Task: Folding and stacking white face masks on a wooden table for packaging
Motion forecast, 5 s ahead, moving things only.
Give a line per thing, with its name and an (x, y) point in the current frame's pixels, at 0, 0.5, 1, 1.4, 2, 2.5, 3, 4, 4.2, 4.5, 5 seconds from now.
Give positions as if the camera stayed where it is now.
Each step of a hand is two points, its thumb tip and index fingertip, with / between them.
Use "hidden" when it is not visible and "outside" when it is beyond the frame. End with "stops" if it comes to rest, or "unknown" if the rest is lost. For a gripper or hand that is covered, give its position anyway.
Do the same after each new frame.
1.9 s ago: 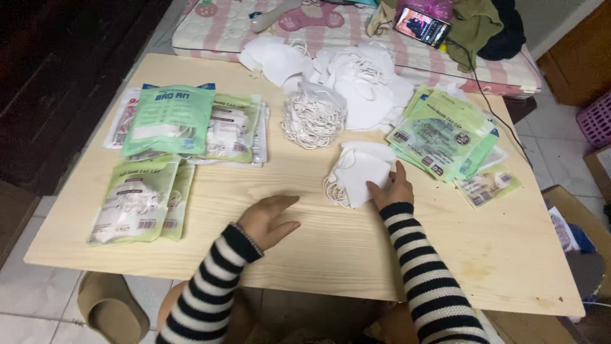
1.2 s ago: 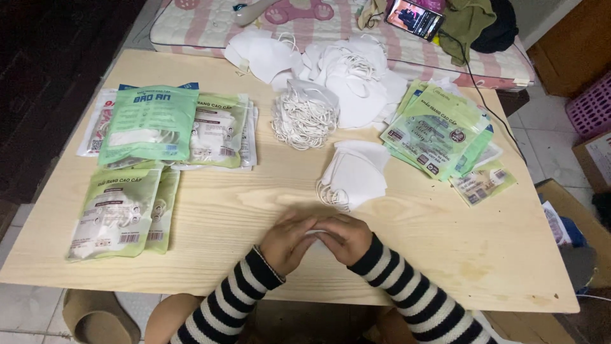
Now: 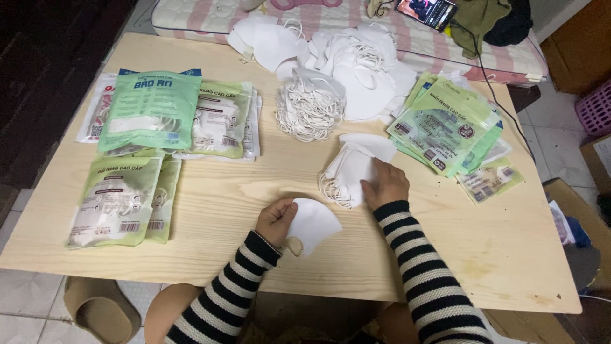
stack of white face masks: (311, 225) (311, 223) (300, 224) (299, 225) (311, 233) (313, 236) (313, 240) (299, 225) (299, 227) (314, 242) (313, 235)
white face mask: (350, 173) (349, 173) (322, 222) (319, 226) (313, 231) (315, 235) (315, 239) (325, 239) (325, 241) (319, 243) hidden
left hand: (295, 202)/(300, 201) (294, 201)/(298, 200) (291, 200)/(296, 198) (292, 199)/(297, 197) (301, 204)/(308, 206) (305, 206)/(310, 206) (306, 208)/(311, 210) (285, 196)/(292, 196) (295, 202)/(302, 203) (309, 210)/(316, 213) (301, 209)/(306, 208)
right hand: (364, 182)/(376, 160) (368, 171)/(370, 169) (332, 206)/(334, 198) (327, 210)/(328, 202) (320, 211)/(321, 199) (320, 215)/(320, 208) (321, 216)/(318, 206) (335, 215)/(335, 206) (326, 219)/(326, 207) (317, 222)/(324, 210) (350, 180)/(362, 169)

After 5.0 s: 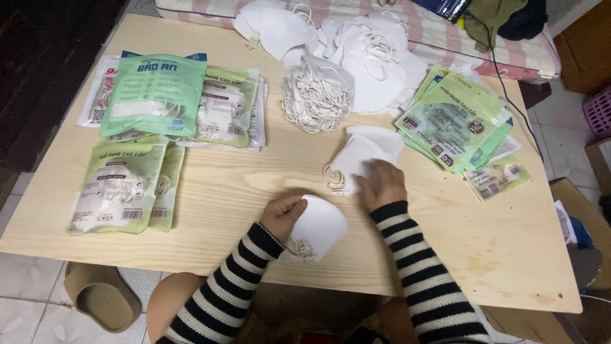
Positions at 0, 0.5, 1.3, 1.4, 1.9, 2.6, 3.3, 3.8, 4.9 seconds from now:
stack of white face masks: (317, 227) (312, 221) (315, 224) (315, 225) (308, 223) (319, 220) (310, 216) (318, 215) (316, 214)
white face mask: (353, 164) (356, 170) (324, 220) (324, 221) (335, 213) hidden hidden hidden hidden
white face mask: hidden hidden (364, 160) (364, 160) (364, 160) (359, 161) (328, 212) hidden hidden
white face mask: hidden hidden hidden hidden hidden hidden (370, 149) (370, 149) (370, 168)
left hand: (306, 201)/(310, 200) (294, 193)/(298, 193) (301, 194)/(309, 196) (302, 193)/(311, 196) (296, 191)/(304, 194) (306, 196)/(310, 192) (298, 189)/(305, 183) (298, 193)/(305, 189) (300, 191)/(305, 190)
right hand: (356, 173)/(369, 162) (373, 165)/(382, 159) (332, 204)/(337, 197) (332, 205)/(336, 198) (348, 194)/(351, 189) (366, 165)/(384, 142) (336, 201)/(340, 198) (344, 175)/(342, 174) (376, 181)/(387, 160)

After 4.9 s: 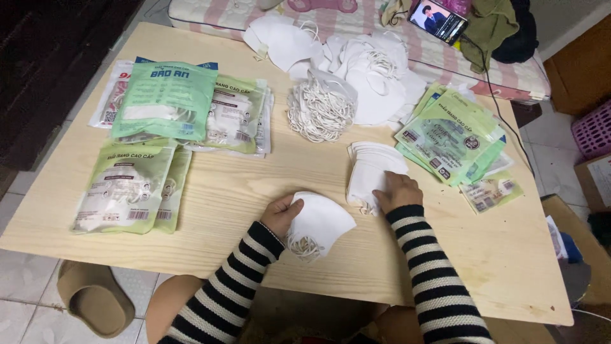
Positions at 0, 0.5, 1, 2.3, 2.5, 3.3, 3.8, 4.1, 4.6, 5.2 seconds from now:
white face mask: (372, 180) (368, 187) (323, 220) hidden hidden hidden hidden hidden hidden hidden
white face mask: hidden hidden (375, 177) (327, 219) (324, 223) hidden hidden hidden hidden hidden
white face mask: hidden hidden hidden (380, 170) (380, 170) (370, 181) (318, 214) (317, 214) hidden hidden
right hand: (377, 192)/(388, 173) (390, 177)/(397, 176) (338, 211)/(343, 207) (340, 210)/(345, 207) (337, 211)/(341, 208) (372, 188)/(376, 179) (322, 227)/(317, 218) (323, 229)/(316, 222) (375, 182)/(381, 171) (374, 184)/(379, 177)

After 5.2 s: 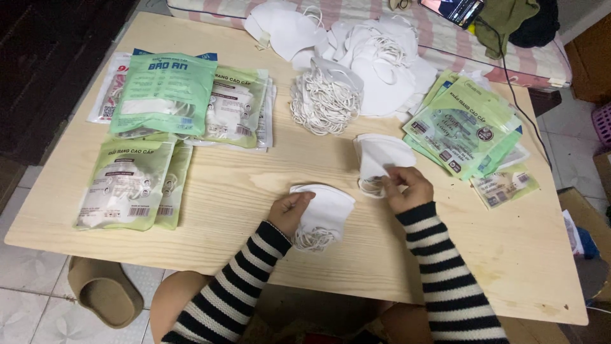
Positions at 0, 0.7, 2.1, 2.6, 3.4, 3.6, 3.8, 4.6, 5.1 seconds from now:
white face mask: (377, 170) (335, 215) hidden hidden hidden hidden hidden hidden hidden
white face mask: hidden (380, 162) (370, 189) (371, 188) (332, 217) (333, 218) hidden hidden hidden
white face mask: hidden hidden hidden hidden (377, 180) (377, 180) (368, 189) (365, 208) (335, 215)
left hand: (310, 193)/(313, 193) (316, 202)/(316, 202) (307, 197)/(312, 200) (310, 198)/(314, 200) (314, 198)/(320, 208) (307, 200)/(310, 204) (305, 199)/(305, 196) (297, 192)/(301, 199) (304, 190)/(311, 195)
right hand: (381, 178)/(386, 171) (373, 179)/(373, 173) (377, 188)/(380, 177) (388, 178)/(392, 169) (346, 203)/(347, 198) (355, 192)/(357, 187) (375, 189)/(386, 166) (384, 190)/(384, 182) (352, 197)/(353, 193)

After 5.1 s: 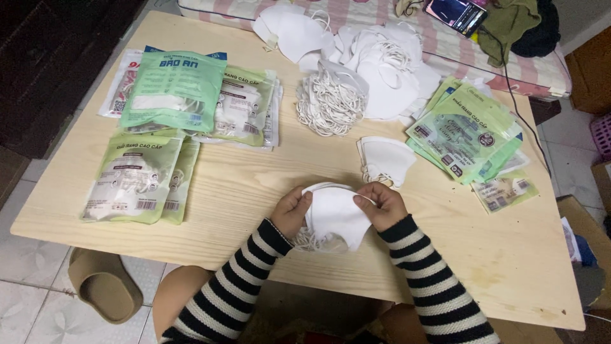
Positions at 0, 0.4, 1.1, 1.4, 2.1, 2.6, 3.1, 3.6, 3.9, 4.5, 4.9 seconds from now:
stack of white face masks: (327, 217) (329, 221) (326, 220) (327, 221) (319, 221) (332, 223) (333, 219) (330, 219) (333, 222) (340, 223) (334, 220)
white face mask: (388, 160) (388, 160) (390, 165) (384, 189) (354, 221) (338, 221) hidden hidden hidden hidden hidden
white face mask: hidden hidden hidden (389, 162) (389, 162) (389, 162) (381, 167) (353, 215) (338, 220) hidden hidden
white face mask: hidden hidden hidden hidden hidden hidden hidden (384, 155) (384, 155) (381, 158) (399, 170)
left hand: (309, 189)/(316, 195) (324, 202)/(327, 201) (309, 197)/(317, 189) (309, 201)/(317, 192) (319, 200)/(323, 201) (322, 205)/(325, 208) (317, 202)/(320, 204) (318, 200)/(322, 202) (322, 204)/(324, 205) (316, 204)/(317, 208) (319, 200)/(321, 202)
right hand: (356, 197)/(357, 193) (353, 194)/(356, 189) (388, 188)/(386, 184) (388, 189)/(399, 173) (361, 204)/(362, 195) (348, 193)/(353, 182) (396, 163)/(402, 155) (360, 198)/(362, 190) (347, 204)/(349, 199) (388, 162)/(392, 160) (404, 172)/(405, 168)

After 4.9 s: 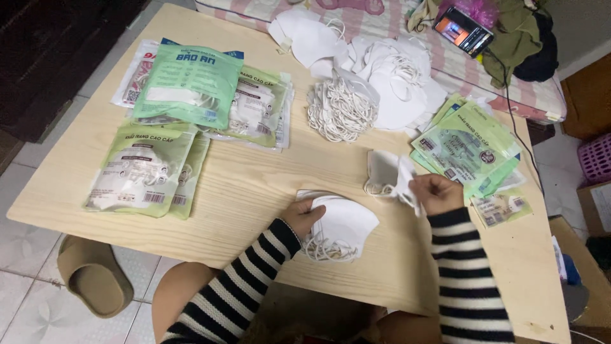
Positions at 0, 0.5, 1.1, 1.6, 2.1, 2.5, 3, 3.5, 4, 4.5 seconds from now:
white face mask: (406, 182) (337, 216) hidden hidden hidden hidden hidden hidden hidden hidden
white face mask: hidden (392, 170) (387, 171) (390, 180) (338, 220) hidden hidden hidden hidden hidden
white face mask: hidden hidden hidden hidden (393, 173) (387, 168) (389, 171) (343, 220) (334, 222) hidden
left hand: (324, 206)/(326, 208) (321, 198)/(324, 203) (325, 210)/(324, 211) (328, 205)/(328, 208) (324, 204)/(324, 211) (325, 212)/(323, 191) (323, 214)/(333, 209) (328, 197)/(330, 206) stops
right hand: (410, 184)/(411, 180) (343, 228)/(344, 225) (388, 181)/(392, 174) (399, 195)/(399, 191) (347, 235)/(345, 230) (387, 181)/(387, 173) (396, 182)/(401, 176) (354, 232)/(353, 220) (342, 218)/(344, 201) (340, 215)/(339, 201)

